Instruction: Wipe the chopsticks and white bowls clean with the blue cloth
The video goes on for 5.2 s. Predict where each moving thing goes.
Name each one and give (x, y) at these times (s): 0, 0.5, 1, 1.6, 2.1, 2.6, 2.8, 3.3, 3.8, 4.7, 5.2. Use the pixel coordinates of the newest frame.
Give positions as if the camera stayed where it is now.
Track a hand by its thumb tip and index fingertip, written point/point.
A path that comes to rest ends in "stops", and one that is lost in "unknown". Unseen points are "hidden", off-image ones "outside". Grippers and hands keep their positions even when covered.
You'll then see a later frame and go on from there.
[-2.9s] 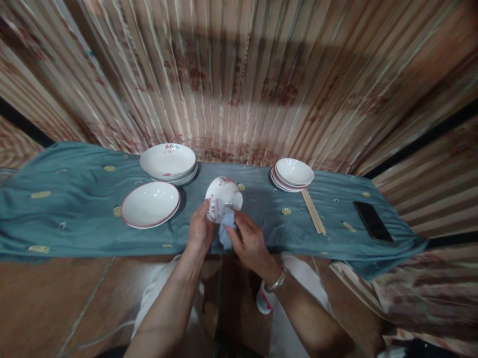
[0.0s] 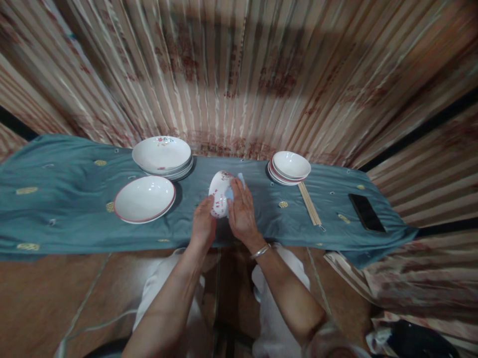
white bowl with floral pattern: (220, 193) (230, 198) (222, 196) (214, 194) (212, 193) (222, 195) (222, 204) (237, 207) (235, 200) (226, 192) (213, 194)
blue cloth: (233, 190) (246, 204) (239, 202) (229, 200) (223, 194) (228, 186) (229, 186) (249, 197) (241, 206) (228, 221) (238, 216)
left hand: (216, 195)/(219, 194) (220, 198)/(222, 202) (206, 193)/(214, 185) (200, 194)/(209, 183) (204, 194)/(213, 186) (215, 197)/(219, 201) (220, 198)/(222, 210) (229, 205)/(226, 217) (218, 199)/(222, 201) (213, 193)/(218, 194) (199, 190)/(205, 189)
right hand: (229, 201)/(231, 180) (250, 185)/(241, 184) unknown

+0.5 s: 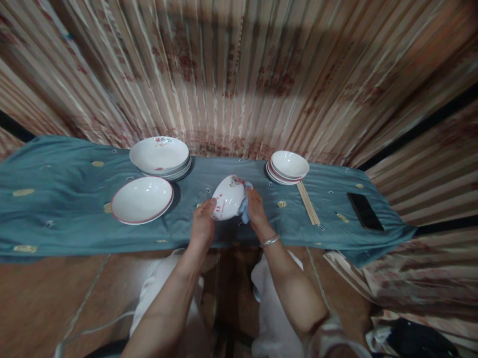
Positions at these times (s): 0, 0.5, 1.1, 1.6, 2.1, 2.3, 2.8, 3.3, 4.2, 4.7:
white bowl with floral pattern: (229, 198) (220, 196) (212, 194) (210, 193) (220, 195) (220, 204) (235, 207) (233, 200) (224, 193) (211, 194)
blue cloth: (245, 204) (237, 202) (227, 200) (221, 194) (226, 187) (227, 186) (248, 197) (240, 206) (226, 221) (236, 216)
left hand: (218, 198)/(220, 202) (204, 193)/(212, 185) (198, 194)/(207, 184) (202, 194)/(211, 186) (213, 197)/(217, 202) (218, 198)/(220, 210) (227, 205)/(224, 217) (216, 200)/(220, 202) (211, 193)/(216, 194) (197, 190)/(203, 189)

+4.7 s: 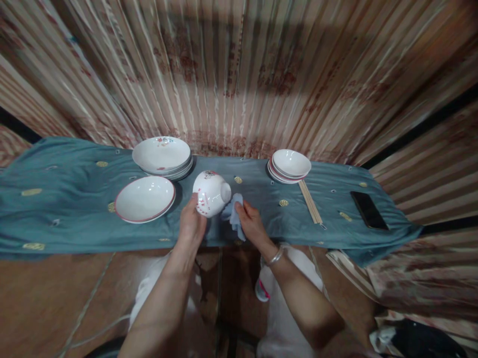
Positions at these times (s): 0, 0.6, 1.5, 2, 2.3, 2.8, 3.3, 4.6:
white bowl with floral pattern: (211, 193) (221, 196) (222, 195) stops
blue cloth: (237, 215) (243, 200) (236, 205) (241, 195) (241, 200) (238, 199) (243, 196) (238, 202)
left hand: (197, 189)/(204, 188) (209, 191)/(216, 189) (208, 190)/(215, 185) (211, 191)/(218, 188) (211, 190)/(218, 187) (211, 190)/(218, 188) (213, 190)/(218, 185) (214, 190)/(219, 189)
right hand: (234, 203)/(233, 208) (244, 198)/(244, 192) (239, 206)/(232, 203) (245, 204)/(236, 191) (245, 209)/(236, 199) (241, 210)/(232, 196) (248, 202)/(241, 188) (242, 211)/(234, 196)

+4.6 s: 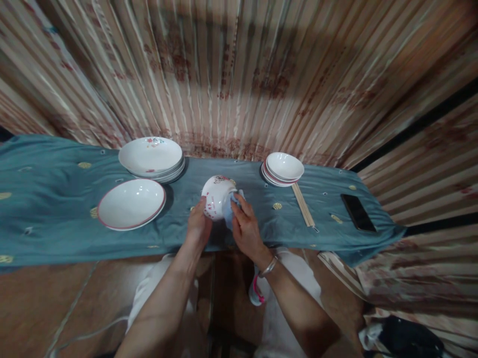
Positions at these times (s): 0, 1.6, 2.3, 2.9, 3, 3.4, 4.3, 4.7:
white bowl with floral pattern: (218, 197) (231, 200) (232, 199) (276, 165) (283, 159) (290, 162) (286, 164) (287, 165)
blue cloth: (232, 207) (245, 222) (252, 233) (282, 203) (287, 195) (292, 190) (291, 188) (284, 190)
left hand: (207, 194)/(212, 193) (230, 210)/(228, 214) (239, 218)/(243, 220) (268, 196)/(265, 171) (273, 186)/(271, 163) (283, 175)/(280, 161) (278, 175)/(275, 163) (273, 185)/(269, 170)
right hand: (236, 216)/(228, 200) (245, 205)/(241, 221) (249, 209)/(250, 223) (288, 183)/(280, 189) (294, 177)/(284, 180) (300, 173)/(294, 183) (298, 170)/(294, 185) (289, 175)/(287, 190)

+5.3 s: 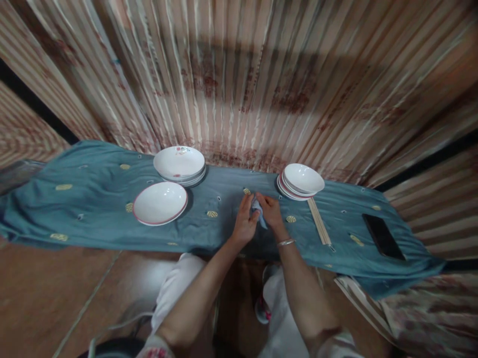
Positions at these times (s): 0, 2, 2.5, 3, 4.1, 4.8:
blue cloth: (258, 211) (209, 192) (253, 220) (264, 218) (235, 201) (242, 202)
red-rimmed white bowl with red marks: (160, 202) (177, 194) (230, 198) (241, 205) (232, 211) (236, 209)
left hand: (258, 211)/(255, 196) (219, 217)/(208, 192) (236, 220)/(244, 217) (246, 220)/(254, 218) (230, 206)/(230, 208) (232, 205)/(233, 207)
right hand: (257, 194)/(259, 207) (200, 193)/(208, 203) (252, 202)/(258, 211) (261, 200)/(269, 211) (235, 205)/(238, 186) (244, 198)/(243, 184)

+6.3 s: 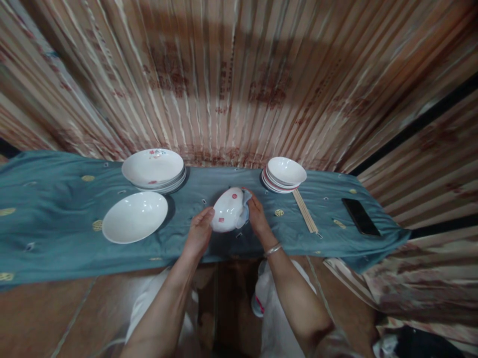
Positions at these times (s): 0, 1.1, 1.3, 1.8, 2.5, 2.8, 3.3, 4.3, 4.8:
blue cloth: (244, 208) (231, 203) (224, 211) (239, 211) (249, 204) (239, 210) (227, 204) (238, 216) hidden
red-rimmed white bowl with red marks: (228, 210) (221, 215) (220, 217) (226, 210) (234, 211) (225, 212) (219, 216) (221, 219) (228, 217)
left hand: (217, 210)/(218, 211) (218, 210)/(220, 210) (218, 210)/(220, 212) (216, 211)/(217, 212) (222, 212)/(224, 216) (215, 215)/(214, 206) (213, 217)/(213, 217) (207, 216)/(209, 218) (217, 218)/(216, 226)
right hand: (247, 195)/(241, 189) (221, 216)/(214, 199) (226, 208)/(220, 193) (242, 196)/(237, 188) (249, 192)/(242, 189) (243, 195)/(237, 188) (218, 221)/(210, 203) (240, 200)/(232, 196) unknown

